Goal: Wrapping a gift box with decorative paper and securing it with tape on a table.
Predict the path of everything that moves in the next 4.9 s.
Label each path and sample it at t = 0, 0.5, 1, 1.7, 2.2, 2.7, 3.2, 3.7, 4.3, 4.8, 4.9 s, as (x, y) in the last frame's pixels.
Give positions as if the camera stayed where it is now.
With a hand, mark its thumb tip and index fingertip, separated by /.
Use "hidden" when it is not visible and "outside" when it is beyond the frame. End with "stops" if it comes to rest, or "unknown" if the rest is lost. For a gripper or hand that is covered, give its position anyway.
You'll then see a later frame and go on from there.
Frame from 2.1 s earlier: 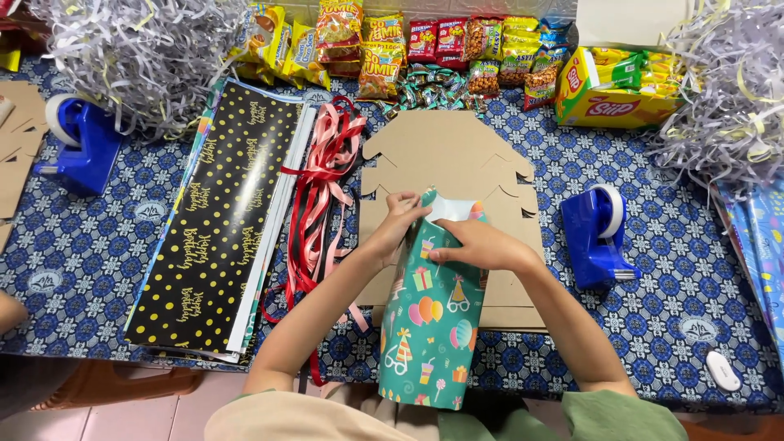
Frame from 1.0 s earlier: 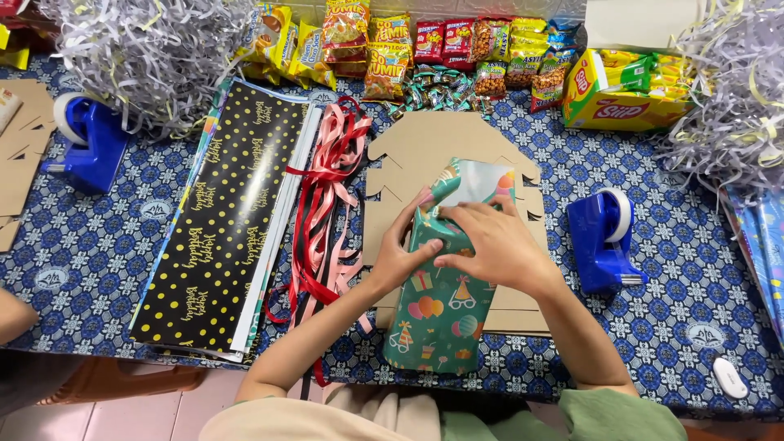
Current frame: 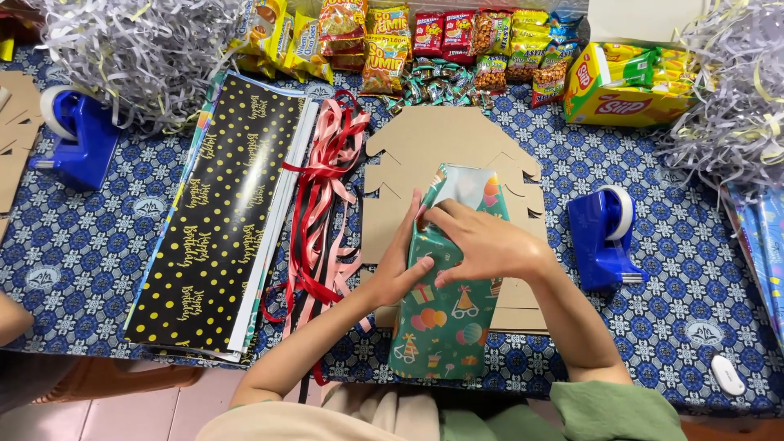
left hand: (435, 257)/(419, 195) (430, 252)/(411, 203) (429, 254)/(422, 219) (431, 259)/(427, 228) (436, 263)/(431, 233) (435, 268)/(426, 234) (435, 267)/(427, 237) (431, 256)/(424, 225) (415, 237)/(433, 215) (429, 224)/(439, 214) (432, 229)/(442, 218)
right hand: (431, 289)/(423, 221) (428, 280)/(419, 224) (430, 285)/(434, 231) (492, 223)/(502, 220) (481, 218)/(491, 208) (458, 278)/(464, 211) (444, 282)/(458, 229) (438, 234)/(453, 217) (491, 214)/(473, 171) (495, 218)/(498, 206) (477, 227)/(492, 210)

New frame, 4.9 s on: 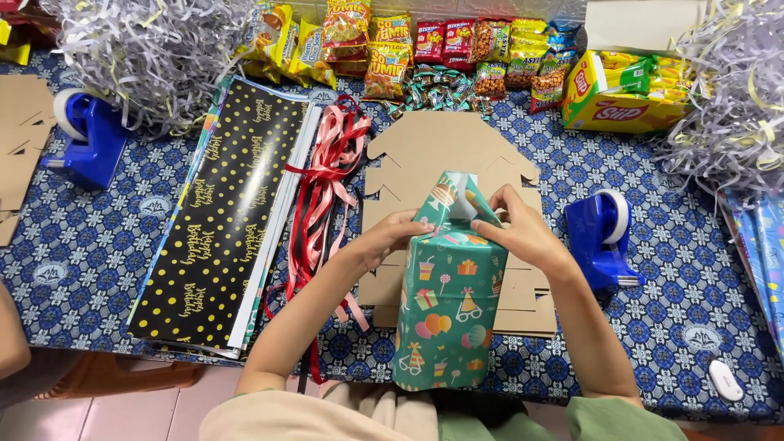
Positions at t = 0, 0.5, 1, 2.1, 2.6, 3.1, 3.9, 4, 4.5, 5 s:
gift box in teal birthday wrapping paper: (451, 293) (456, 307) (435, 307) (431, 310) (429, 308) stops
left hand: (431, 230)/(442, 220) (443, 241)/(452, 217) (429, 220)/(447, 227) (429, 216)/(415, 233) (419, 204)/(409, 214) (434, 201)/(414, 212) (429, 204)/(423, 209) (431, 205)/(423, 211) (409, 201)/(402, 200) (420, 199)/(411, 197)
right hand: (476, 228)/(491, 212) (455, 237)/(420, 206) (432, 191)/(422, 191) (437, 217)/(422, 197) (431, 195)/(424, 192) (428, 187)/(426, 188) (436, 195)/(433, 195) (437, 197)/(434, 195) (478, 162)/(489, 182) (474, 231)/(475, 228)

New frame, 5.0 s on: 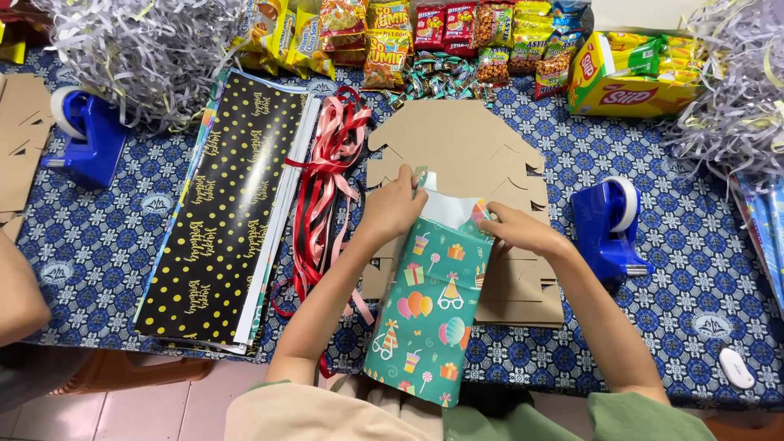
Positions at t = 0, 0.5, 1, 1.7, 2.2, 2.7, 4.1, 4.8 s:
gift box in teal birthday wrapping paper: (431, 298) (434, 278) (455, 295) (464, 277) (466, 286) (463, 290) (464, 251) (455, 245)
left hand: (422, 192)/(412, 190) (403, 197)/(397, 179) (420, 219)/(443, 236) (418, 214)/(463, 235) (415, 228)/(460, 244) (417, 222)/(458, 244) (417, 221)/(458, 241) (410, 221)/(451, 231)
right hand: (477, 224)/(479, 220) (485, 226)/(481, 217) (499, 221)/(486, 229) (520, 205)/(495, 212) (489, 209)/(492, 204) (493, 189)/(490, 184) (496, 233)/(501, 214) (495, 246)/(500, 208)

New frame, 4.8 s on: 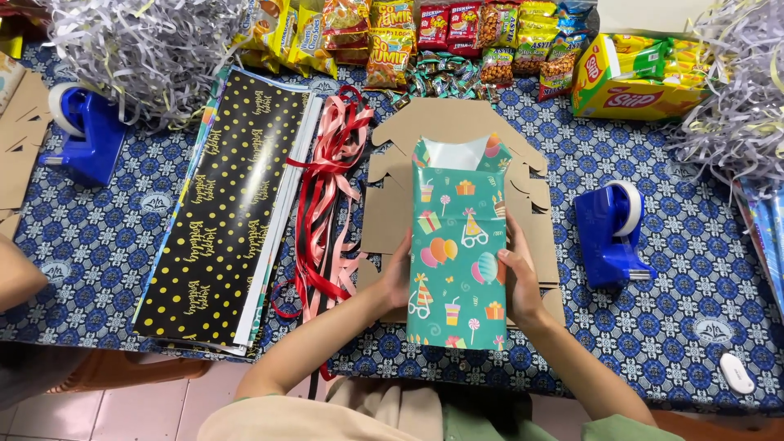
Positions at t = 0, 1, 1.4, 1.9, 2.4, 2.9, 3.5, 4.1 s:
gift box in teal birthday wrapping paper: (458, 247) (470, 243) (449, 274) (456, 297) (461, 298) (459, 302) (464, 302) (465, 305)
left hand: (413, 223)/(454, 233) (419, 222)/(433, 210) (436, 240)/(423, 225) (449, 274)/(424, 237) (455, 276)/(425, 232) (451, 281)/(422, 240) (457, 286)/(423, 239) (458, 285)/(422, 240)
right hand: (499, 250)/(504, 211) (509, 270)/(495, 222) (490, 298)/(480, 246) (514, 203)/(505, 215) (499, 214)/(505, 218) (490, 222)/(503, 223) (494, 198)/(497, 204) (505, 212)/(514, 226)

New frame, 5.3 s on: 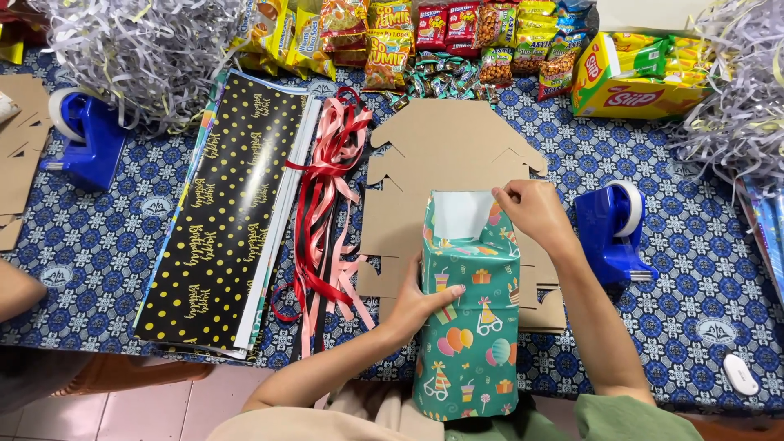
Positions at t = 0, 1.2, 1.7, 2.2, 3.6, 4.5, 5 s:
left hand: (462, 289)/(429, 245) (462, 291)/(426, 230) stops
right hand: (497, 191)/(505, 207) (450, 230)/(436, 223) (435, 222)/(439, 225) (455, 220)/(435, 216) (484, 205)/(513, 236) (491, 215)/(505, 227) (492, 189)/(493, 210)

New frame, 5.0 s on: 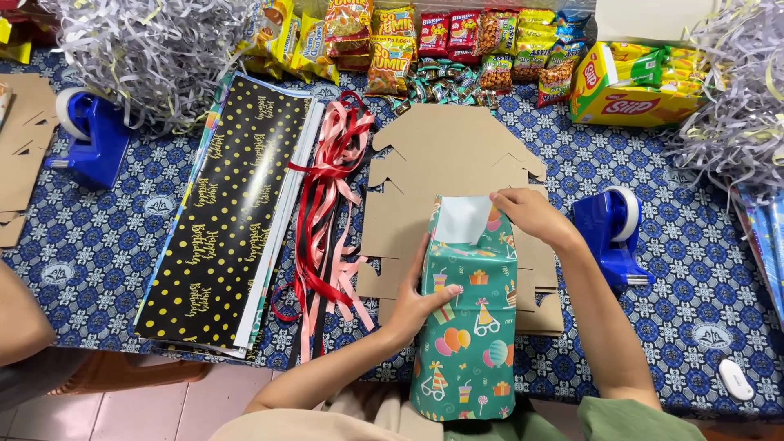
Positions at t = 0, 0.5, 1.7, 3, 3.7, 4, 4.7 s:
left hand: (459, 286)/(426, 229) (453, 284)/(417, 229) (424, 276)/(440, 240) (452, 242)/(452, 222) (461, 210)/(461, 195) (467, 210)/(463, 201) (461, 207)/(459, 186)
right hand: (492, 193)/(493, 214) (501, 198)/(506, 222) (487, 244)/(500, 203) (479, 225)/(481, 213) (461, 223)/(465, 214) (463, 223)/(467, 213) (467, 205)/(468, 201)

